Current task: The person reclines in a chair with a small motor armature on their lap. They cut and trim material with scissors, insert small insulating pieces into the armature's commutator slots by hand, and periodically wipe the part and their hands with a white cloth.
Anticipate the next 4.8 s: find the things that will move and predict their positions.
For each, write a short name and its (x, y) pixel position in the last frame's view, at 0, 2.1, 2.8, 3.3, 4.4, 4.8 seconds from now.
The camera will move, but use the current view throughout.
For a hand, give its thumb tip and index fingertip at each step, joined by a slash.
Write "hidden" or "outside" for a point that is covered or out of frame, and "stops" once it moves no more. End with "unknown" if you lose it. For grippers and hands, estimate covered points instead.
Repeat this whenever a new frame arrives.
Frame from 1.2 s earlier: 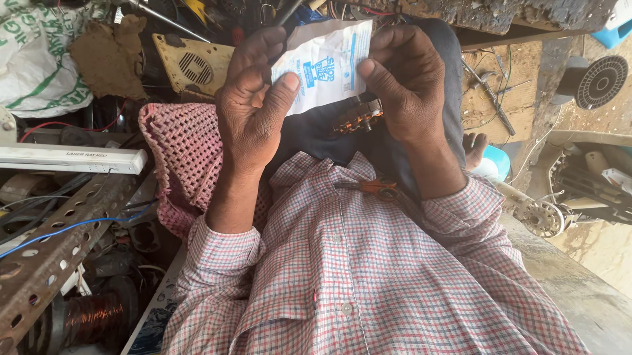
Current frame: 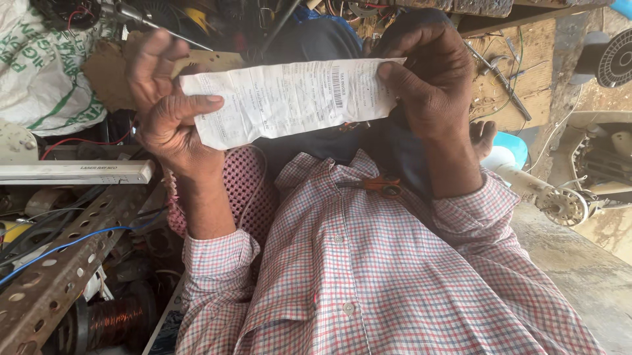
copper-wound motor armature: (354, 125) (351, 101) (335, 119) (332, 116) (331, 130) (333, 121)
left hand: (240, 106)/(220, 105) (338, 114)/(335, 86) (330, 131)/(321, 117) (318, 124)/(311, 110) (325, 141)/(314, 128) (325, 137)/(313, 123)
right hand: (385, 70)/(402, 56) (453, 102)/(485, 38) (344, 135)/(341, 112) (338, 138)/(339, 99) (338, 144)/(333, 123) (332, 137)/(334, 116)

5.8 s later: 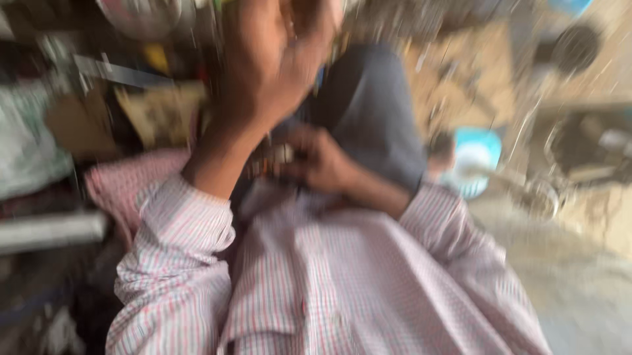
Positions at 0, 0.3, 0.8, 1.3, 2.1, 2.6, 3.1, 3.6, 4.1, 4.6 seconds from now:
copper-wound motor armature: (274, 160) (281, 174) stops
orange-handled scissors: (335, 211) (335, 211) (329, 219) (314, 150) (307, 160) (310, 160) (381, 233) (367, 230) stops
small white insulating piece: hidden (301, 115) (302, 123) (301, 123) (295, 121) (301, 130) (304, 133) (311, 137) (313, 138) (324, 117)
left hand: (332, 2)/(320, 10) (301, 111)/(301, 116) (301, 119)/(298, 116) (295, 121)/(280, 105) (291, 118)/(281, 111) (298, 126)/(284, 114) (300, 130)/(295, 124) (304, 134)/(303, 132) (308, 136)/(293, 127) (320, 121)/(304, 102)
right hand: (276, 169)/(266, 155) (320, 186)/(319, 159) (354, 226)/(330, 211) (329, 180)/(323, 135) (320, 186)/(314, 142) (319, 182)/(315, 141) (385, 241)/(382, 234) (323, 139)/(326, 130) (318, 144)/(323, 136) (332, 121)/(330, 113)

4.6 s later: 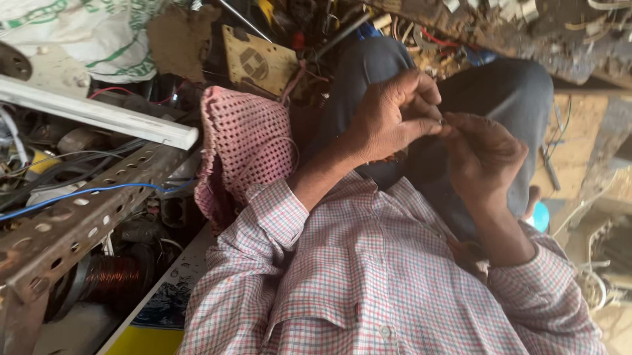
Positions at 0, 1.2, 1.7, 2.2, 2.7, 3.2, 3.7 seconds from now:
copper-wound motor armature: (392, 157) (370, 150) (369, 149) (368, 149) (374, 152) (371, 148) (357, 105)
small white insulating piece: (442, 121) (361, 161) (366, 159) (363, 158) (369, 161) hidden hidden
left hand: (438, 123)/(433, 98) (361, 164)/(360, 163) (362, 161)/(363, 158) (367, 168)/(365, 160) (369, 164)/(360, 135) (362, 154)/(357, 139) (336, 117)/(349, 106)
right hand: (447, 129)/(449, 119) (372, 168)/(374, 145) (369, 167)/(375, 149) (366, 164)/(372, 152) (370, 170)/(377, 148) (368, 162)/(372, 148) (359, 121)/(353, 92)

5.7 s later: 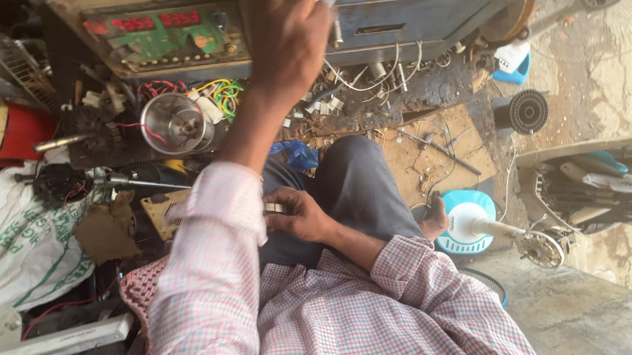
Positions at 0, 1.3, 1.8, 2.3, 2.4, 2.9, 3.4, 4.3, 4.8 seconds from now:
copper-wound motor armature: (275, 209) (269, 234) stops
orange-handled scissors: hidden (317, 215) (305, 211) (306, 215) (307, 214) (331, 208) (371, 287) stops
small white insulating piece: (328, 3) (297, 186) (294, 184) (296, 186) (296, 186) (288, 183) (303, 187) (308, 183) (299, 185)
left hand: (324, 28)/(318, 24) (294, 183)/(277, 170) (292, 182)/(274, 168) (292, 183)/(275, 170) (292, 183)/(275, 171) (286, 182)/(275, 165) (297, 188)/(297, 184) (306, 185)/(292, 175) (297, 186)/(286, 170)
right hand: (268, 221)/(261, 208) (330, 249)/(322, 208) (316, 236)/(308, 199) (313, 245)/(307, 199) (313, 243)/(308, 201) (345, 233)/(341, 201) (332, 203)/(333, 194) (313, 187)/(314, 180) (309, 190)/(304, 184)

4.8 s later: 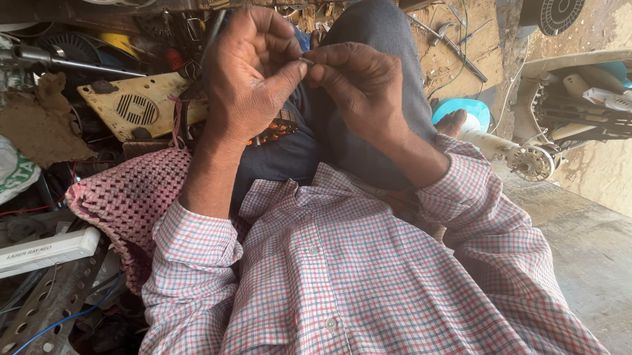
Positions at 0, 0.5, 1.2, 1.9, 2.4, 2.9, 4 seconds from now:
copper-wound motor armature: (275, 130) (239, 118) (245, 115) (257, 105) (246, 110) (243, 128) (228, 126)
small white insulating piece: (305, 61) (211, 124) (234, 120) (241, 107) (253, 121) hidden hidden
left hand: (302, 62)/(288, 34) (212, 123)/(199, 119) (223, 124)/(229, 124) (232, 120)/(237, 112) (248, 128)/(226, 95) (251, 131)/(233, 123) (232, 145)/(233, 129)
right hand: (317, 70)/(312, 60) (263, 134)/(251, 106) (253, 121)/(253, 115) (256, 120)/(255, 108) (263, 129)/(259, 109) (255, 141)/(249, 120) (244, 140)/(233, 120)

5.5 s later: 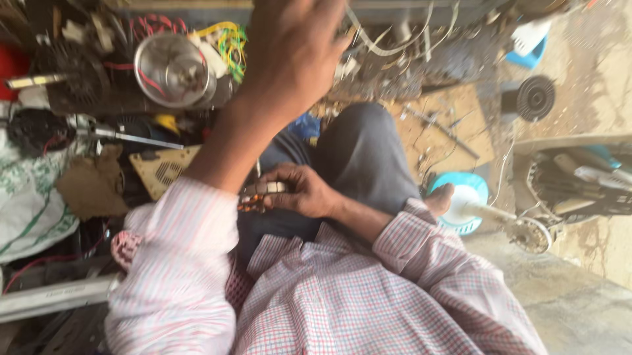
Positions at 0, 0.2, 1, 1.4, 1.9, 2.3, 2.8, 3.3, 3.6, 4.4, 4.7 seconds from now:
copper-wound motor armature: (261, 193) (287, 182) (270, 201) stops
orange-handled scissors: hidden hidden hidden (384, 246) (336, 196) (301, 179) (302, 180) (310, 176) (297, 158) (292, 121) (269, 112)
small white insulating piece: hidden hidden (281, 139) (284, 148) (292, 159) (287, 151) (286, 150) hidden hidden hidden hidden
left hand: (339, 47)/(337, 15) outside (281, 138)/(278, 132) (278, 155)/(273, 147) (288, 159)/(271, 144) (282, 149)/(263, 139) (282, 149)/(263, 139) (291, 156)/(276, 141) (290, 136)/(277, 117) (263, 112)/(251, 94) (247, 122)/(218, 95)
right hand: (266, 201)/(258, 186) (270, 199)/(257, 178) (351, 221)/(350, 208) (398, 278)/(390, 260) (344, 228)/(339, 190) (303, 209)/(298, 168) (303, 211)/(297, 167) (314, 200)/(306, 164) (298, 184)/(287, 141) (285, 146)/(282, 108) (259, 138)/(261, 104)

